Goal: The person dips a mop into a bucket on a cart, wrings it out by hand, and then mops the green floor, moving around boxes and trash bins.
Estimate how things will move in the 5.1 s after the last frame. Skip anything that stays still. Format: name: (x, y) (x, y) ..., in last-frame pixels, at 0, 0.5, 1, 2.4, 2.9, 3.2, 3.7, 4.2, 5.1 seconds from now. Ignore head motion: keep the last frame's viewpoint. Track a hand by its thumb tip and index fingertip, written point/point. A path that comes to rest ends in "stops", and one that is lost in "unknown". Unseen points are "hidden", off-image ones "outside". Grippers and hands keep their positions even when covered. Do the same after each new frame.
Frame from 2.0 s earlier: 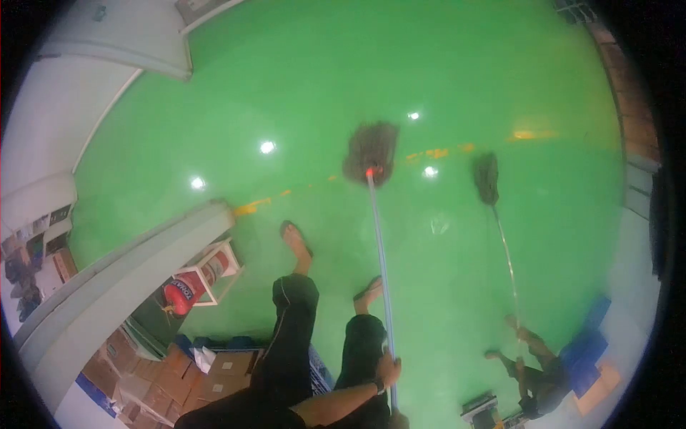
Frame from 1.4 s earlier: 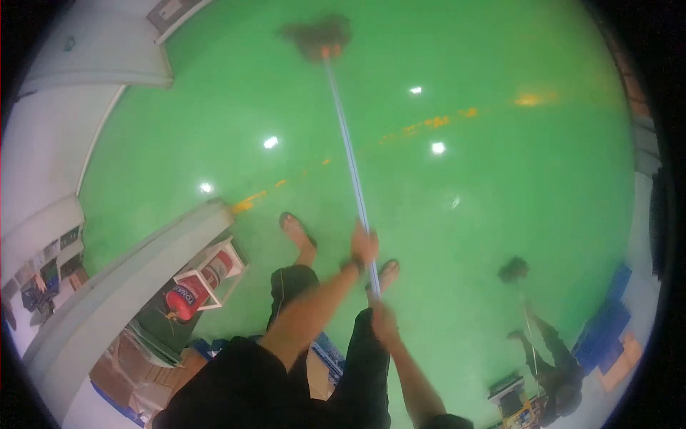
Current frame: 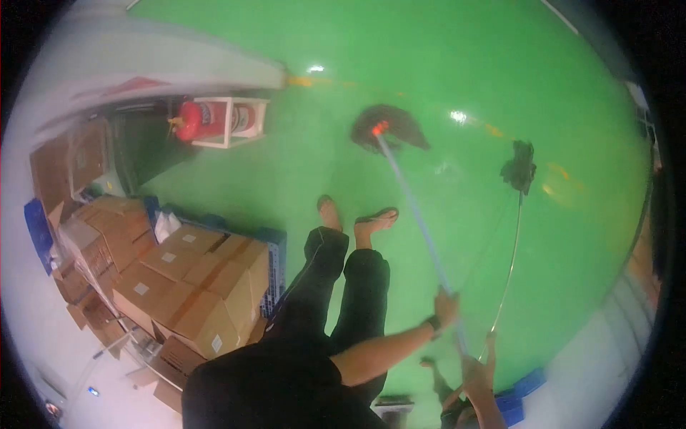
string mop with light blue handle and orange clamp: (419, 220) (362, 201) (355, 143) (415, 186) (460, 94) (392, 239) (319, 229) (237, 213) (159, 237)
left hand: (456, 294)/(447, 286) (391, 276)/(381, 273) (380, 204)/(374, 202) (404, 266)/(401, 251) (364, 201)/(360, 192) (374, 269)/(367, 267) (361, 248)/(352, 250) (269, 226)/(262, 226) (193, 231)/(200, 232)
right hand: (465, 362)/(468, 356) (397, 344)/(395, 348) (389, 277)/(392, 273) (378, 326)/(369, 329) (430, 200)/(438, 189) (403, 367)/(404, 370) (419, 342)/(430, 346) (304, 292)/(312, 299) (181, 315)/(198, 309)

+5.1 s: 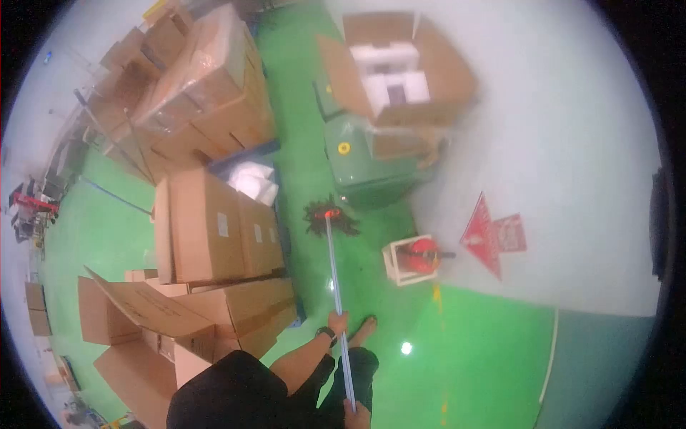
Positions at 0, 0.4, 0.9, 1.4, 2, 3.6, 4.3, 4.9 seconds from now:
string mop with light blue handle and orange clamp: (334, 279) (312, 208) (272, 76) (281, 20) (274, 6) outside outside (311, 9)
left hand: (347, 310)/(346, 314) (340, 240)/(339, 250) (304, 112)/(305, 120) (300, 46)/(300, 51) (290, 27)/(291, 31) outside outside outside
right hand: (349, 400)/(351, 401) (344, 354)/(352, 365) (264, 132)/(271, 155) (277, 23)/(279, 34) outside outside outside outside

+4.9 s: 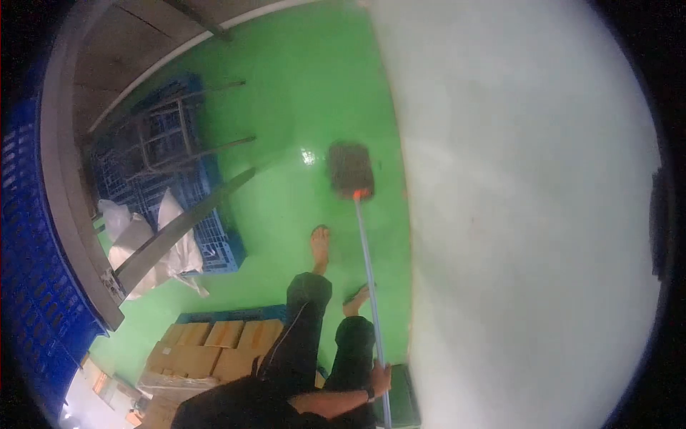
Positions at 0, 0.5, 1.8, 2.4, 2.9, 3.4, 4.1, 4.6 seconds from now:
string mop with light blue handle and orange clamp: (370, 273) (316, 120) (320, 186) (318, 236) (297, 188) (332, 178) (387, 240) (363, 190)
left hand: (388, 362)/(382, 361) (333, 165)/(327, 167) (345, 241)/(340, 244) (348, 298)/(341, 291) (327, 252)/(322, 252) (346, 245)/(338, 243) (401, 323)/(393, 317) (371, 273)/(364, 266)
right hand: (384, 426)/(381, 428) (342, 263)/(342, 267) (359, 331)/(362, 336) (361, 382)/(366, 389) (342, 329)/(342, 330) (345, 333)/(345, 334) (386, 402)/(386, 408) (363, 352)/(361, 355)

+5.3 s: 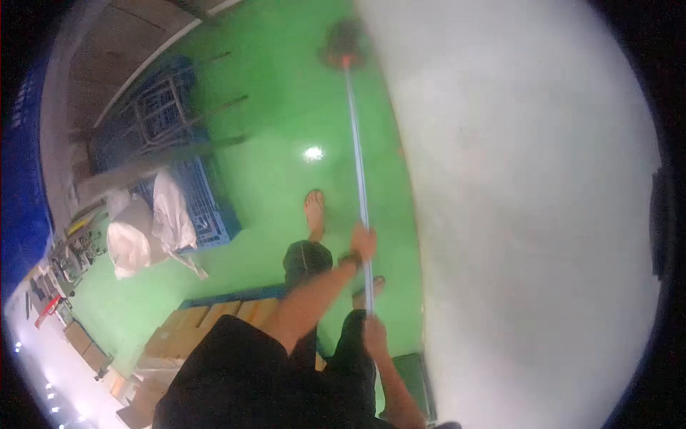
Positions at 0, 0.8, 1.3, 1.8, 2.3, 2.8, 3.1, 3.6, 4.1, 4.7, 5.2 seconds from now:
string mop with light blue handle and orange clamp: (358, 156) (320, 215) (322, 282) (350, 319) (275, 271) (301, 287) (313, 300) (299, 265) (347, 315) (377, 336) (378, 265)
left hand: (373, 230)/(365, 226) (341, 240)/(336, 244) (354, 332)/(350, 330) (389, 374)/(386, 373) (307, 287)/(306, 291) (337, 327)/(336, 329) (345, 347)/(338, 342) (332, 301)/(329, 303) (369, 371)/(366, 369) (387, 393)/(384, 394) (379, 290)/(374, 289)
right hand: (368, 319)/(368, 321) (363, 319)/(365, 319) (371, 392)/(375, 391) (407, 424)/(411, 420) (341, 348)/(345, 348) (355, 386)/(358, 388) (361, 400)/(363, 401) (346, 366)/(350, 368) (370, 425)/(373, 424) outside (372, 351)/(367, 355)

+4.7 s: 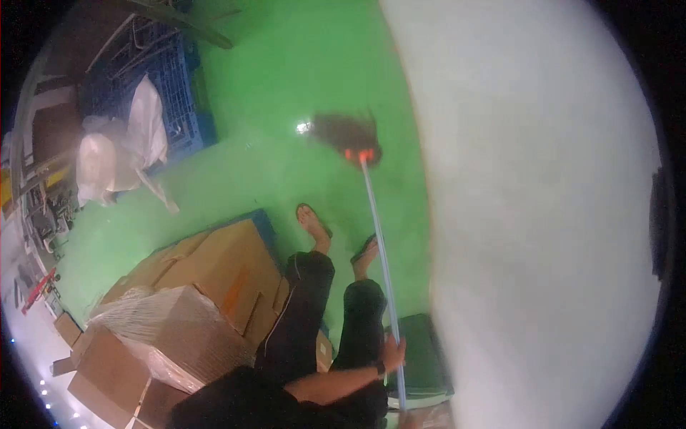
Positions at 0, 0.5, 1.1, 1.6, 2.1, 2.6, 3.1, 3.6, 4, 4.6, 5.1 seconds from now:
string mop with light blue handle and orange clamp: (383, 252) (378, 110) (412, 249) (394, 198) (408, 256) (321, 216) (254, 192) (295, 271) (282, 243) (254, 215) (350, 301)
left hand: (404, 338)/(399, 341) (382, 170)/(375, 171) (420, 328)/(413, 329) (399, 276)/(393, 271) (432, 331)/(428, 333) (359, 282)/(352, 278) (292, 224)/(290, 229) (343, 323)/(341, 321) (325, 292)/(324, 293) (298, 255)/(296, 259) (387, 366)/(384, 363)
right hand: (402, 413)/(400, 411) (380, 256)/(373, 265) (407, 400)/(402, 403) (392, 349)/(387, 355) (433, 402)/(430, 408) (378, 358)/(379, 359) (320, 300)/(327, 303) (373, 392)/(379, 391) (358, 355)/(365, 358) (322, 329)/(326, 334) outside

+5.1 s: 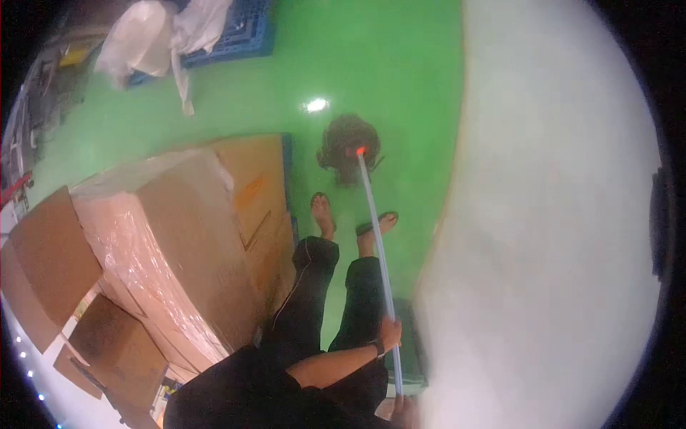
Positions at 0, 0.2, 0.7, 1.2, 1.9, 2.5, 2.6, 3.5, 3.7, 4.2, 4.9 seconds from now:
string mop with light blue handle and orange clamp: (379, 241) (384, 189) (260, 186) (246, 173) (19, 189) (85, 146) (116, 145) (93, 141) (74, 145) hidden (125, 91)
small crumpled white sack: (202, 24) (202, 24) (202, 24) (202, 24) (202, 24) (202, 24) (202, 24) (179, 3) (170, 13) stops
left hand: (402, 324)/(396, 322) (408, 268)/(399, 267) (357, 252)/(362, 253) (83, 281)/(73, 272) (30, 166)/(32, 160) (60, 192)/(61, 192) (67, 209)/(69, 212) (59, 183)/(66, 193) (56, 179)/(58, 185) unknown
right hand: (401, 399)/(396, 404) (409, 355)/(404, 363) (391, 389)/(401, 393) (420, 287)/(441, 288) unknown

